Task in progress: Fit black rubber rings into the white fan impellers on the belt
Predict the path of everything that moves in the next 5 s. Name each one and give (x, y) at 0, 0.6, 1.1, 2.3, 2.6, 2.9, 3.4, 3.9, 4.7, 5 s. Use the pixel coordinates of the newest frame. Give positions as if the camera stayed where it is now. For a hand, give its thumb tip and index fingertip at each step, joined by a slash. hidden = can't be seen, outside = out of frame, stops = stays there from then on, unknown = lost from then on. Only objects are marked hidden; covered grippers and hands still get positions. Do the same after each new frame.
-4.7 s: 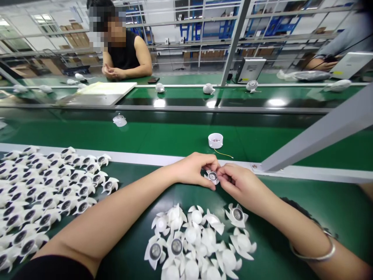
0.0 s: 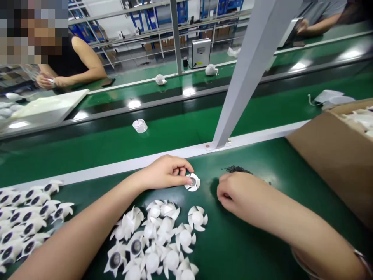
white fan impeller: (192, 182) (189, 184) (184, 193) (184, 190) (184, 189) (182, 191) (180, 191) hidden hidden hidden
white fan impeller: (198, 218) (198, 218) (198, 218) (198, 218) (198, 218) (198, 218) (198, 218) (198, 218) (199, 226) (200, 219)
white round motor housing with wire: (332, 98) (332, 98) (332, 98) (332, 98) (264, 114) (256, 116) (171, 188) (174, 187) (149, 141) (149, 141)
left hand: (194, 184)/(192, 175) (190, 188)/(191, 176) (186, 202)/(195, 180) (187, 199)/(195, 180) (187, 200)/(195, 181) (186, 202)/(195, 181) (182, 163)/(191, 165) (187, 184)/(191, 168) (187, 236)/(199, 228) (183, 217)/(185, 219)
right hand: (227, 194)/(230, 206) (224, 190)/(219, 196) (197, 190)/(198, 195) (240, 155)/(240, 153) (255, 124)/(273, 107) (254, 117)/(269, 118) (198, 188)/(195, 177) (194, 189)/(190, 187) (229, 171)/(226, 174) (223, 169)/(224, 174)

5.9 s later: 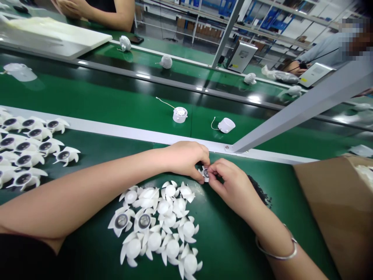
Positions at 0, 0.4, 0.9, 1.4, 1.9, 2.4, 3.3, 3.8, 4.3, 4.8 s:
white round motor housing with wire: (226, 125) (226, 125) (218, 129) (208, 171) (206, 185) hidden hidden hidden hidden hidden
handful of white fan impellers: hidden hidden hidden hidden hidden hidden hidden hidden outside (246, 187)
left hand: (203, 182)/(207, 172) (202, 182)/(207, 169) (205, 180)/(204, 163) (212, 161)/(201, 155) (205, 150)/(198, 144) (199, 121)/(194, 128) (202, 133)/(194, 134) (203, 134)/(195, 135) (202, 135)/(195, 135) (204, 136)/(198, 137)
right hand: (210, 173)/(209, 176) (216, 172)/(209, 165) (213, 135)/(215, 126) (211, 178)/(209, 171) (206, 184)/(203, 178) outside outside outside outside (245, 204)/(246, 190)

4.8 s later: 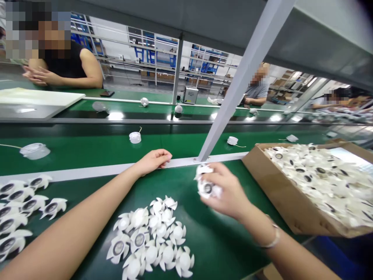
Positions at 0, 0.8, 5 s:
handful of white fan impellers: (206, 182) (164, 189) hidden
left hand: (173, 156)/(171, 158) (173, 159)/(176, 164) (177, 167)/(176, 164)
right hand: (205, 192)/(202, 182) (215, 195)/(212, 179) (263, 160)/(266, 141)

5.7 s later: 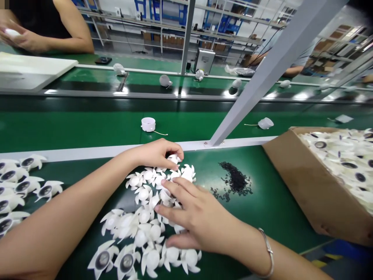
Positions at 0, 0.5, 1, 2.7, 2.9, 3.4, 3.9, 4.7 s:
white round motor housing with wire: (148, 124) (148, 124) (148, 124) (120, 126) (164, 144) (166, 158) (157, 158) (167, 158)
handful of white fan impellers: (168, 198) (181, 207) (181, 207) hidden hidden hidden hidden hidden
left hand: (177, 169)/(180, 162) (180, 162)/(185, 162) (175, 166)/(183, 153) (173, 163)/(179, 149) (171, 147)/(177, 144) (177, 155)/(179, 152) (173, 147)/(176, 146) (167, 152)/(152, 154)
right hand: (164, 250)/(156, 209) (234, 189)/(230, 189) (225, 184)/(227, 190) (120, 133)/(119, 121) (179, 146)/(181, 139) (181, 162)/(177, 160) (178, 163)/(173, 160) (172, 159)/(171, 153)

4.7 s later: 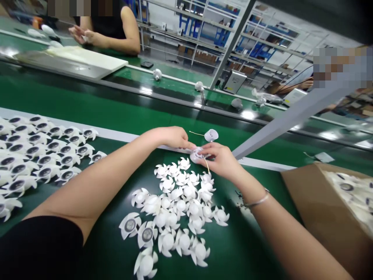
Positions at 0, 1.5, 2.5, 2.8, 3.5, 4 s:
white fan impeller: (184, 163) (198, 159) (197, 159) (196, 159) (195, 158) hidden
white round motor housing with wire: (197, 156) (138, 121) stops
white round motor housing with wire: (211, 135) (211, 135) (211, 135) (153, 123) (200, 152) (193, 154)
left hand: (196, 151)/(180, 150) (197, 167)/(201, 158) (195, 167)/(201, 158) (193, 167)/(200, 155) (200, 140)/(201, 140) (199, 152)/(194, 150)
right hand: (196, 159)/(195, 153) (203, 159)/(203, 161) (196, 135)/(200, 136) (156, 130)/(156, 114) (204, 162)/(206, 156) (198, 161)/(198, 157)

